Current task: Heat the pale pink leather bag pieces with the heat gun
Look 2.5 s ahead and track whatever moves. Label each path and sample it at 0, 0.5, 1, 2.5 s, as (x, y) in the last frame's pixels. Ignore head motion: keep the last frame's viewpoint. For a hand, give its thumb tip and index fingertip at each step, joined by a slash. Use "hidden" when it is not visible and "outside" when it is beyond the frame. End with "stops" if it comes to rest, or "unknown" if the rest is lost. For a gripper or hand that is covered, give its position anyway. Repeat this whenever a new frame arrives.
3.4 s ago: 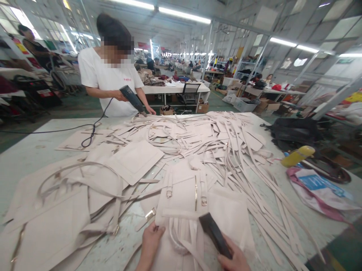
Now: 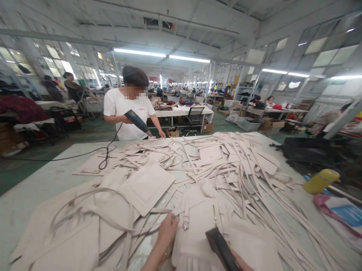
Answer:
black handheld tool with hose: hidden hidden (241, 220) (285, 240)
pale pink leather bag piece with straps: (195, 233) (201, 216) (222, 224) (226, 234)
left hand: (179, 221)/(177, 221) (190, 215)/(184, 202) (222, 239)/(213, 210) (211, 229)/(209, 218)

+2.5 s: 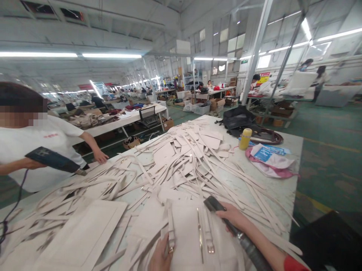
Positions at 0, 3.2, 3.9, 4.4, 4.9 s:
black handheld tool with hose: (225, 216) (226, 254) outside outside outside
pale pink leather bag piece with straps: (187, 241) outside outside outside outside
left hand: (169, 249)/(168, 236) outside outside outside outside
right hand: (218, 213)/(213, 206) (225, 262)/(221, 239) outside outside outside

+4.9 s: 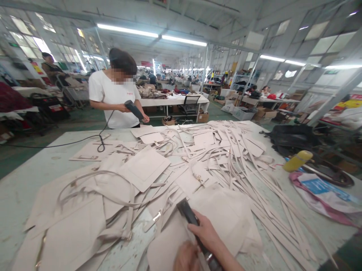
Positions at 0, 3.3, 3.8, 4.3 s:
black handheld tool with hose: (192, 222) hidden hidden outside
pale pink leather bag piece with straps: (178, 241) (87, 208) stops
pale pink leather bag piece with straps: (189, 181) (189, 181) (193, 182) (200, 223)

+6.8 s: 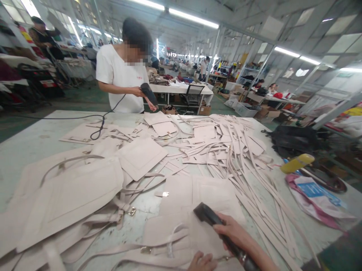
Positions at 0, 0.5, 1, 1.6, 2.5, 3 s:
black handheld tool with hose: (218, 224) (192, 227) (206, 225) (190, 223) outside outside
pale pink leather bag piece with straps: hidden hidden hidden (197, 246) (188, 223) (190, 221)
right hand: (216, 226)/(210, 213) (192, 235)/(188, 218) (207, 231)/(207, 215) (189, 233)/(185, 216) outside outside/(232, 267)

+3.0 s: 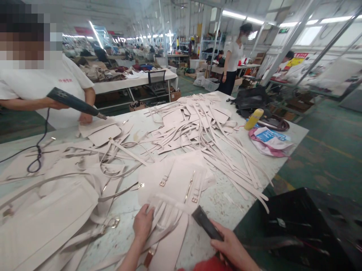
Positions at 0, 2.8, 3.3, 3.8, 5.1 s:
black handheld tool with hose: (210, 229) (200, 184) (209, 186) (199, 195) (173, 172)
pale pink leather bag piece with straps: (173, 203) hidden hidden hidden (164, 197)
right hand: (215, 245)/(207, 221) (196, 183)/(193, 177) (208, 188)/(207, 176) (200, 200)/(199, 188) (170, 172)/(169, 168)

